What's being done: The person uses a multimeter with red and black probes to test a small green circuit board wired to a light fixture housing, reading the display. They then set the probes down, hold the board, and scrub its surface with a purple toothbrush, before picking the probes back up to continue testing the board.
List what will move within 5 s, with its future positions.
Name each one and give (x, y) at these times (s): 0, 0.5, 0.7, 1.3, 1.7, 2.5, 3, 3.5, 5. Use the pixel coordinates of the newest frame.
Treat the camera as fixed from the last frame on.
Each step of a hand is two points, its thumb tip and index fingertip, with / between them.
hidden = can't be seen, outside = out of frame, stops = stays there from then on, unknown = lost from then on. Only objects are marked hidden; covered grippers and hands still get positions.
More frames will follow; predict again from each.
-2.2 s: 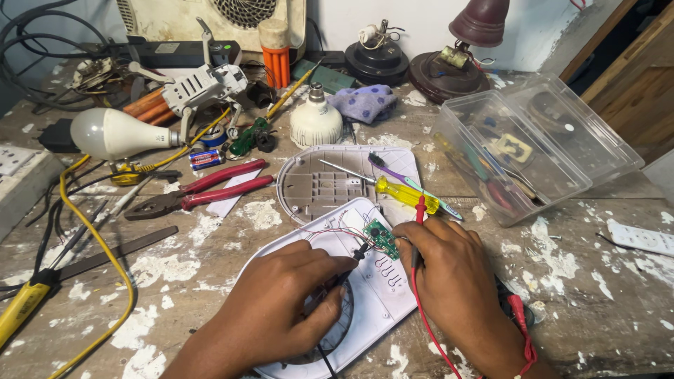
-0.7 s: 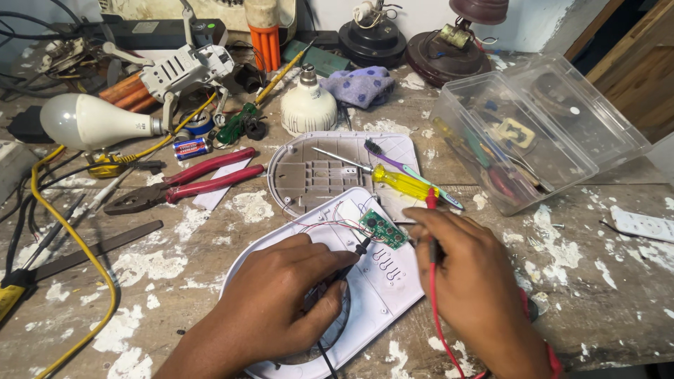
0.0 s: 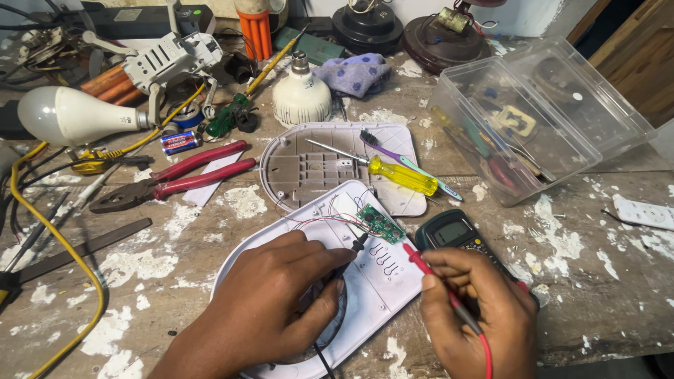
red multimeter probe: (434, 276) (415, 276) (412, 273) (413, 271) (408, 271) (401, 271) (401, 270) (401, 270) (405, 277)
right hand: (430, 275)/(434, 253) (403, 276)/(413, 260) (400, 275)/(411, 257) (401, 273)/(411, 255) (397, 273)/(409, 255) (392, 277)/(405, 261) (392, 278)/(405, 263) (390, 276)/(405, 261) (396, 281)/(409, 268)

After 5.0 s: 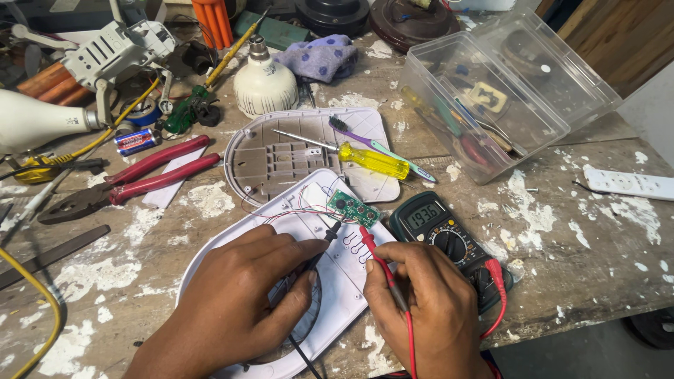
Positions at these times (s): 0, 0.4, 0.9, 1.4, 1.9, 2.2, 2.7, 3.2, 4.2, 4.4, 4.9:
red multimeter probe: (380, 261) (379, 260) (378, 260) (378, 258) (379, 259) (380, 260) (380, 258) (379, 259) (425, 239) (377, 220) (221, 208)
black multimeter probe: (318, 252) (318, 252) (321, 255) (324, 253) (325, 252) (327, 252) (328, 249) (327, 251) (335, 264) (303, 250) (212, 201)
left hand: (308, 286)/(318, 248) (307, 287)/(319, 250) (309, 287)/(321, 251) (310, 285)/(322, 252) (311, 283)/(323, 251) (313, 282)/(325, 249) (313, 280)/(325, 250) (313, 282)/(325, 250) (310, 315)/(319, 261) (300, 285)/(306, 237) (234, 246)/(235, 209)
right hand: (371, 266)/(383, 253) (370, 265)/(383, 252) (369, 265)/(380, 250) (368, 264)/(381, 249) (370, 264)/(381, 249) (369, 265)/(382, 249) (368, 263)/(382, 249) (369, 265)/(382, 250) (407, 249)/(429, 234) (377, 258)/(372, 214) (246, 259)/(220, 189)

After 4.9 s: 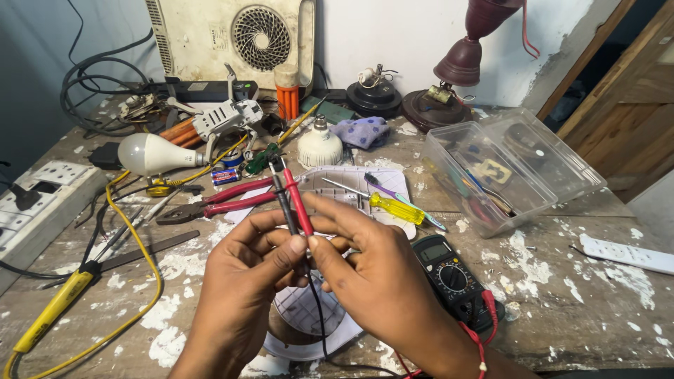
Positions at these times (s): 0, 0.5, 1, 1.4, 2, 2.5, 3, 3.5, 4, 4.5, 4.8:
red multimeter probe: (299, 208) (274, 223) (234, 215) (274, 210) (366, 150) (416, 148) (424, 178) stops
black multimeter probe: (286, 211) (266, 223) (230, 222) (268, 218) (360, 157) (406, 146) (417, 177) stops
left hand: (295, 242)/(295, 222) (281, 233)/(288, 234) (240, 216)/(239, 224) (279, 211)/(280, 220) (377, 149)/(374, 163) (430, 158)/(423, 162) (428, 161)/(416, 176) (365, 180)/(355, 184) (338, 211)/(333, 200) (343, 231)/(340, 219) (344, 238)/(346, 223)
right hand: (308, 243)/(297, 200) (293, 257)/(281, 226) (381, 319)/(372, 328) (463, 285)/(450, 282) (520, 195)/(507, 201) (475, 239)/(476, 237) (452, 242)/(461, 243) (457, 219)/(478, 213) (381, 272)/(384, 250) (381, 272)/(379, 255) (387, 255)/(386, 238)

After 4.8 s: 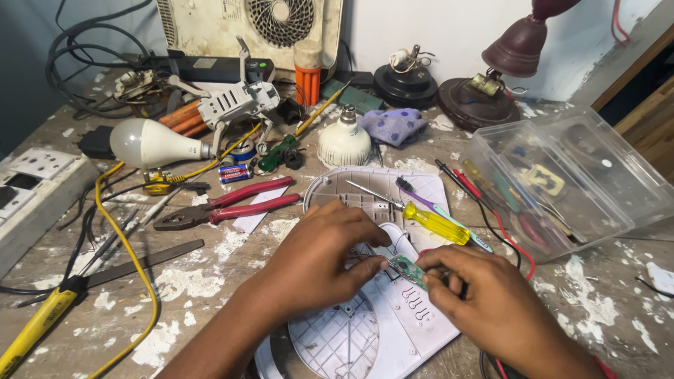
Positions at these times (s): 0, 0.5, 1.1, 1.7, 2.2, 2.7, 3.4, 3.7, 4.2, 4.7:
small green circuit board: (412, 273) (414, 284) (409, 285) (413, 283) (410, 272) (406, 265) (410, 263) (410, 263) (412, 261) (416, 260)
purple toothbrush: (441, 213) (441, 213) (443, 214) (458, 184) (434, 249) (435, 255) (438, 255) (439, 251) (444, 253) (472, 265)
left hand: (379, 268)/(381, 248) (389, 274)/(391, 263) (389, 279)/(390, 267) (388, 269)/(387, 262) (381, 262)/(377, 255) (380, 252)/(375, 250) (378, 248)/(377, 243) (381, 252)/(381, 247) stops
right hand: (424, 283)/(422, 261) (421, 299)/(418, 277) (435, 208)/(441, 200) (449, 188)/(466, 175) (432, 259)/(443, 243) (426, 281)/(436, 263) (423, 265)/(429, 278) (432, 269)/(428, 277) (429, 265)/(424, 265) (465, 279)/(464, 259)

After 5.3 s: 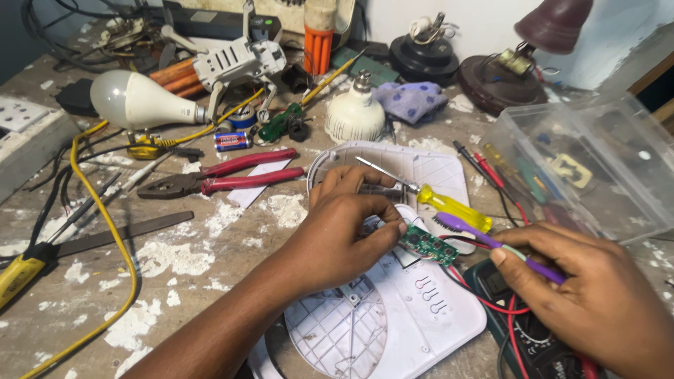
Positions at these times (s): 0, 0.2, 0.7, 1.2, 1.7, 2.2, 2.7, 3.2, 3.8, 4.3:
purple toothbrush: (503, 249) (493, 225) (483, 218) (476, 230) (477, 227) (480, 220) (474, 225) (471, 228) (473, 226) (467, 232)
right hand: (496, 262)/(492, 240) (496, 238)/(491, 218) (493, 224)/(485, 207) (483, 237)/(493, 225) (483, 233)/(492, 217) (481, 228)/(492, 215) (478, 236)/(488, 223) (477, 236)/(485, 223) (478, 234)/(488, 222) (475, 245)/(481, 229)

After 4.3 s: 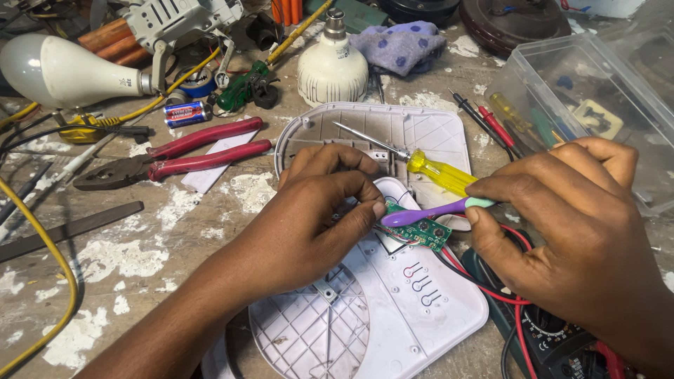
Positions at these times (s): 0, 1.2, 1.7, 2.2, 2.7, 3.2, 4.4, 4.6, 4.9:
purple toothbrush: (465, 204) (462, 207) (463, 207) (463, 204) (460, 207) (463, 203) (479, 190) (461, 205) (461, 202)
right hand: (475, 219)/(483, 200) (467, 220)/(476, 199) (469, 219)/(478, 200) (470, 217)/(479, 198) (464, 220)/(473, 202) (467, 214)/(477, 198) (481, 201)/(493, 184) (466, 217)/(474, 199) (467, 214)/(473, 199)

